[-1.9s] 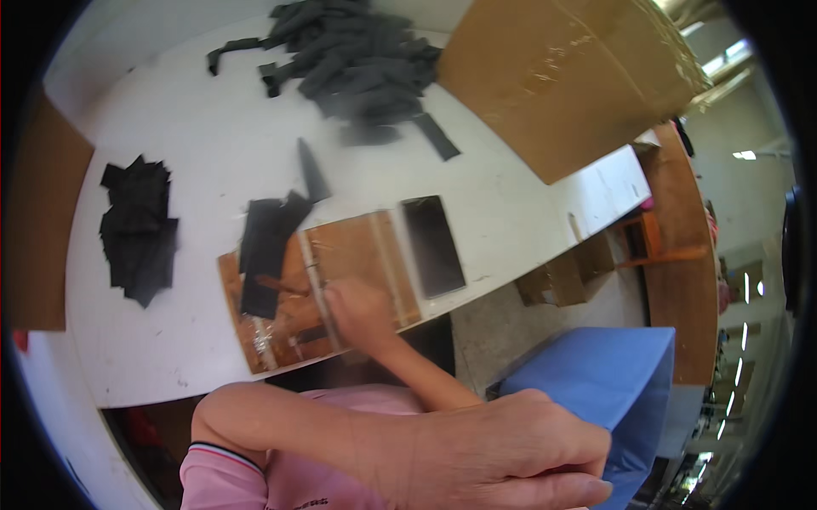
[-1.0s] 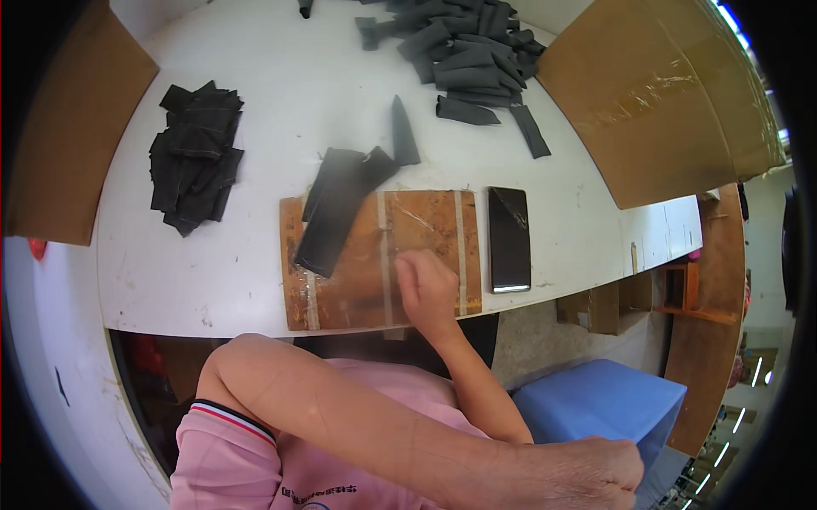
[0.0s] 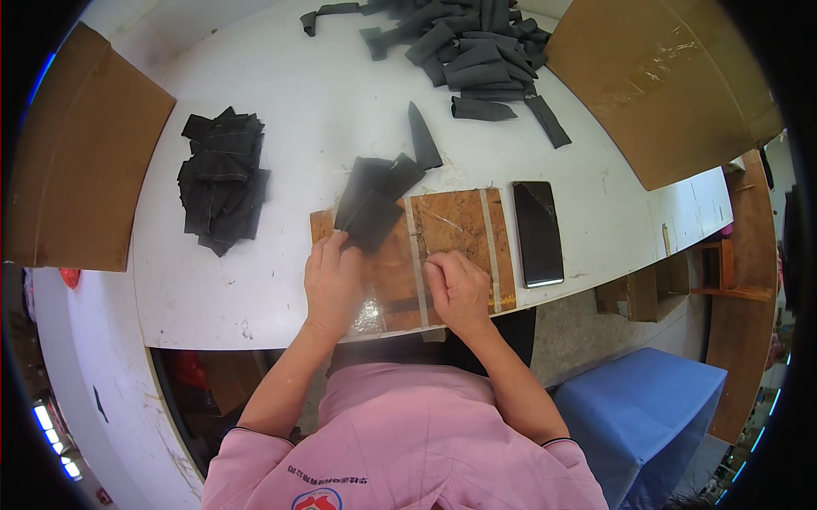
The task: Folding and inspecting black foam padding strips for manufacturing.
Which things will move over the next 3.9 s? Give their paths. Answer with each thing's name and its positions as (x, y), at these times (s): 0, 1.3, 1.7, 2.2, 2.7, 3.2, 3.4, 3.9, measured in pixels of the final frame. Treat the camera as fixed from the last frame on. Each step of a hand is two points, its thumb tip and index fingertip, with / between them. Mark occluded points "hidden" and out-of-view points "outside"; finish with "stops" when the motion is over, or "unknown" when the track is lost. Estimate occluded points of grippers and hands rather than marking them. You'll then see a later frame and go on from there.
black fabric sleeve: (369, 226) (445, 314) (437, 310) (437, 280) (417, 281) (420, 276) (434, 341) (433, 301)
left hand: (355, 262)/(353, 252) (433, 323)/(429, 317) (416, 317)/(417, 314) (422, 315)/(418, 313) (417, 304)/(408, 292) (401, 303)/(395, 279) (427, 364)/(439, 317) (414, 312)/(415, 298)
right hand: (432, 267)/(434, 266) (448, 309)/(454, 303) (457, 311)/(459, 303) (431, 368)/(457, 297) (445, 302)/(446, 289) (437, 298)/(434, 309) (445, 319)/(439, 326) (442, 307)/(448, 308)

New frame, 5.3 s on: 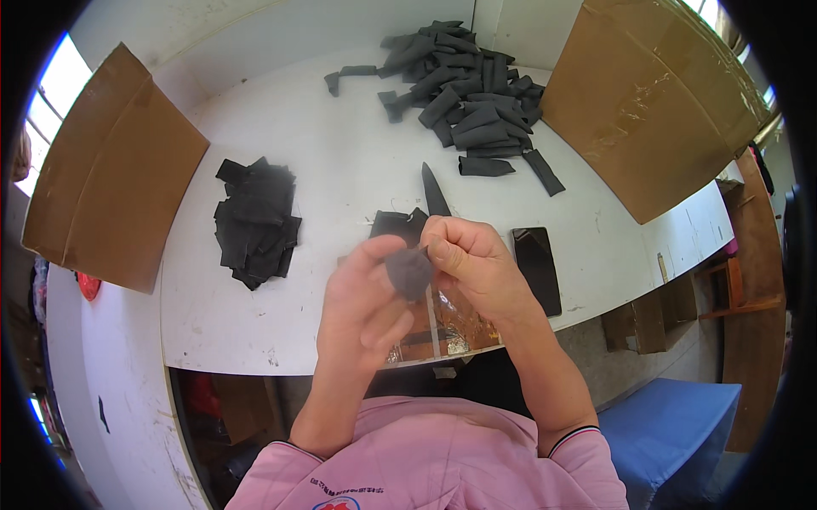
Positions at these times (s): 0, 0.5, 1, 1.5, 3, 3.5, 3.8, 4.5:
black fabric sleeve: (410, 272) (431, 285) (419, 281) (396, 274) (427, 280) (402, 274) (408, 274) (461, 95)
left hand: (382, 266)/(398, 250) (404, 286)/(403, 259) (389, 278)/(399, 256) (381, 288)/(381, 282) (420, 272)/(423, 256) (378, 261)/(389, 244) (388, 266)/(396, 256) (378, 280)/(380, 260)
right hand: (429, 241)/(437, 263) (423, 256)/(429, 278) (416, 261)/(422, 279) (406, 298)/(433, 279) (416, 294)/(431, 288) (409, 299)/(433, 299) (408, 296)/(432, 293) (449, 165)/(455, 189)

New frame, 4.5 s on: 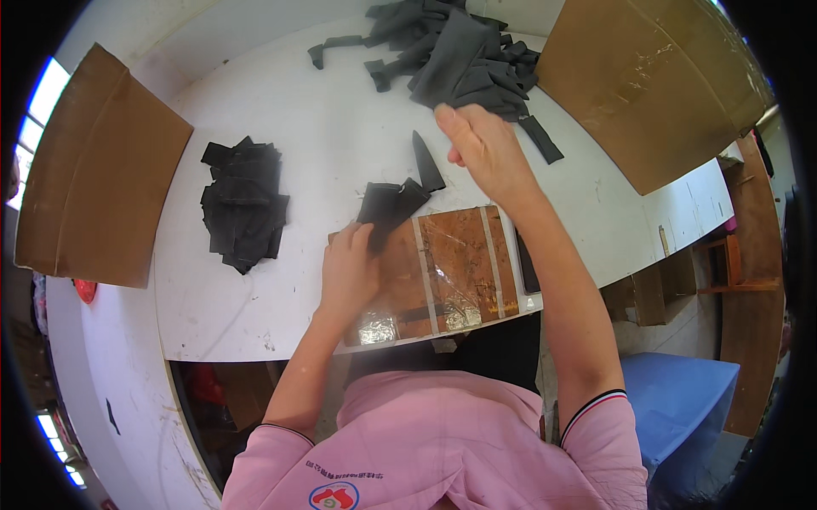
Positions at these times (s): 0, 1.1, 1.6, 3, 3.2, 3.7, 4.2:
black fabric sleeve: (377, 210) (388, 291) (389, 307) (402, 303) (410, 307) (421, 312) (419, 340)
left hand: (372, 256)/(373, 236) (392, 315)/(388, 308) (382, 311)/(380, 310) (384, 314)/(384, 294) (392, 326)/(390, 297) (415, 326)/(407, 312) (405, 337)/(400, 314)
right hand: (439, 134)/(447, 159) (398, 331)/(406, 307) (391, 337)/(399, 314) (423, 321)/(419, 331) (422, 317)/(425, 327) (434, 325)/(441, 322) (432, 331)/(439, 333)

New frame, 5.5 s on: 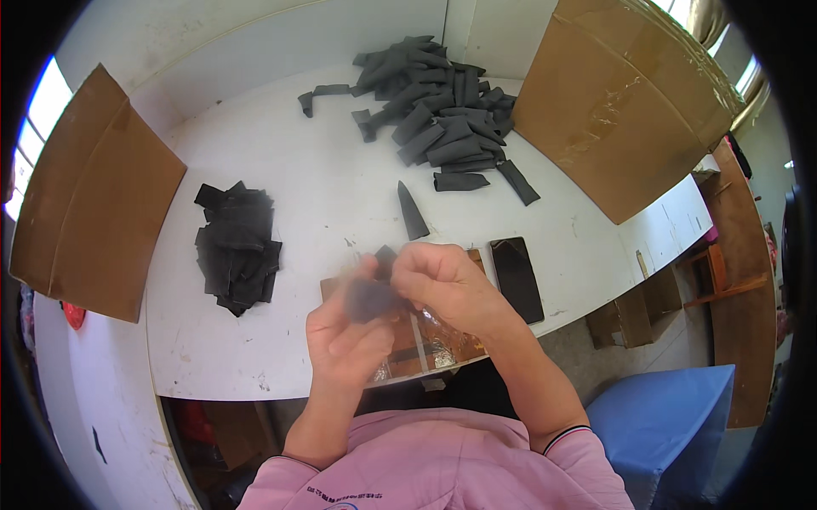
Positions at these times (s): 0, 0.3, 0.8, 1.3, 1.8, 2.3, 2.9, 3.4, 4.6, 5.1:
black fabric sleeve: (370, 300) (399, 302) (403, 301) (389, 299) (410, 299) (391, 294) (415, 298) (419, 299) (435, 120) hidden
left hand: (349, 296)/(371, 265) (380, 297)/(374, 261) (383, 297)/(386, 290) (373, 300)/(390, 290) (403, 298)/(416, 293) (390, 301)/(400, 285) (427, 306)/(427, 299) (426, 306)/(423, 291) outside/(374, 509) outside
right hand: (395, 277)/(401, 292) (404, 281)/(405, 290) (394, 319)/(415, 308) (395, 317)/(412, 309) (397, 316)/(407, 310) (395, 316)/(404, 303) (404, 318)/(406, 309) (405, 317)/(410, 316) (452, 205)/(465, 217) (432, 385)/(443, 384)

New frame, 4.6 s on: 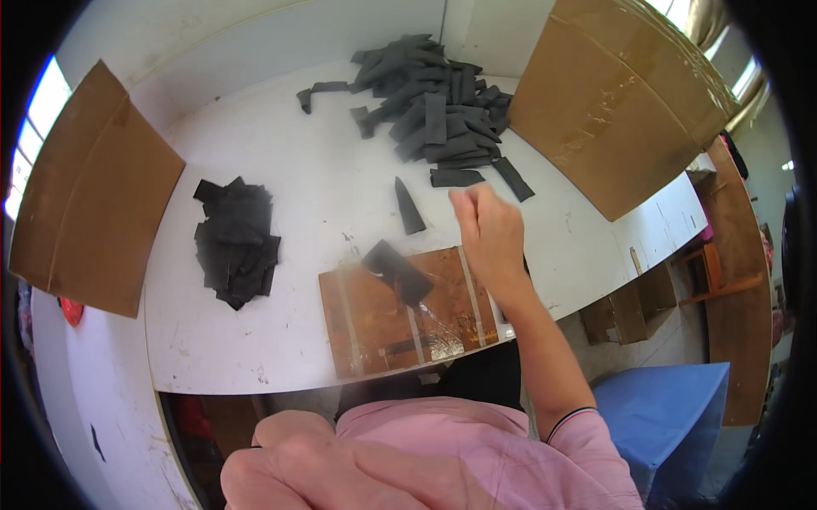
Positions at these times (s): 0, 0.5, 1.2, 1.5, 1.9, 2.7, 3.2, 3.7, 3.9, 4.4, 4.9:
black fabric sleeve: (398, 273) (398, 273) (398, 273) (398, 273) (398, 273) (398, 273) (384, 273) (373, 345) (404, 331) (420, 342) (411, 324)
left hand: (315, 506)/(381, 482) outside unknown
right hand: (450, 200)/(462, 213) (429, 378)/(440, 377) (441, 372)/(447, 373) (446, 370)/(451, 370) (447, 367)/(451, 366) (439, 359)/(439, 343) (434, 365)/(435, 349) (378, 370)/(386, 350) (402, 349)/(410, 346) (430, 363)/(437, 350) (422, 355)/(426, 342)

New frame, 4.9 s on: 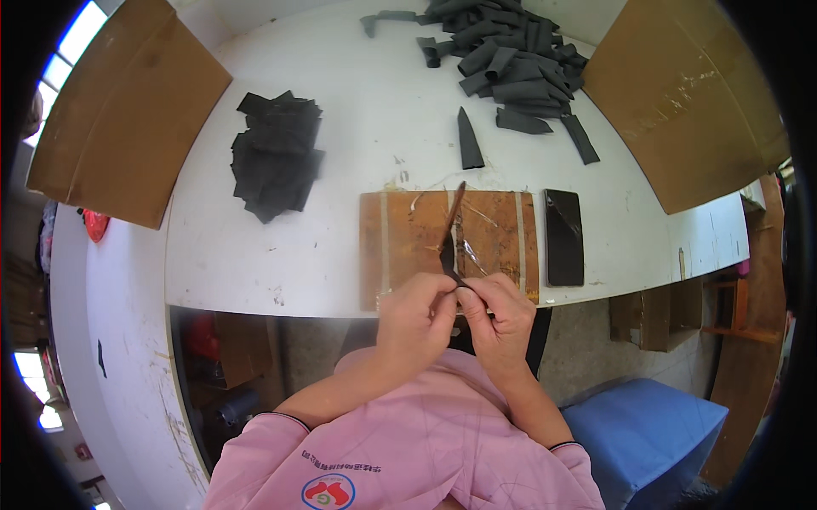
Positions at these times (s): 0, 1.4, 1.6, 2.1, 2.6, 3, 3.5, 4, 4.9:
black fabric sleeve: (451, 263) (459, 283) (456, 270) (426, 206) (439, 210) (426, 206) (449, 223) (422, 218) (445, 213)
left hand: (449, 289)/(448, 287) (460, 293)/(465, 268) (457, 260)/(452, 246) (398, 183)/(408, 182) (412, 198)/(425, 179) (401, 184)/(419, 167) (416, 212)/(443, 185) (397, 198)/(418, 178) (428, 209)/(437, 204)
right hand: (458, 299)/(465, 285) (476, 276)/(477, 278) (477, 254)/(483, 259) (451, 185)/(450, 208) (450, 182)/(452, 211) (448, 183)/(449, 207) (456, 193)/(458, 220) (448, 190)/(453, 212) (443, 236)/(468, 232)

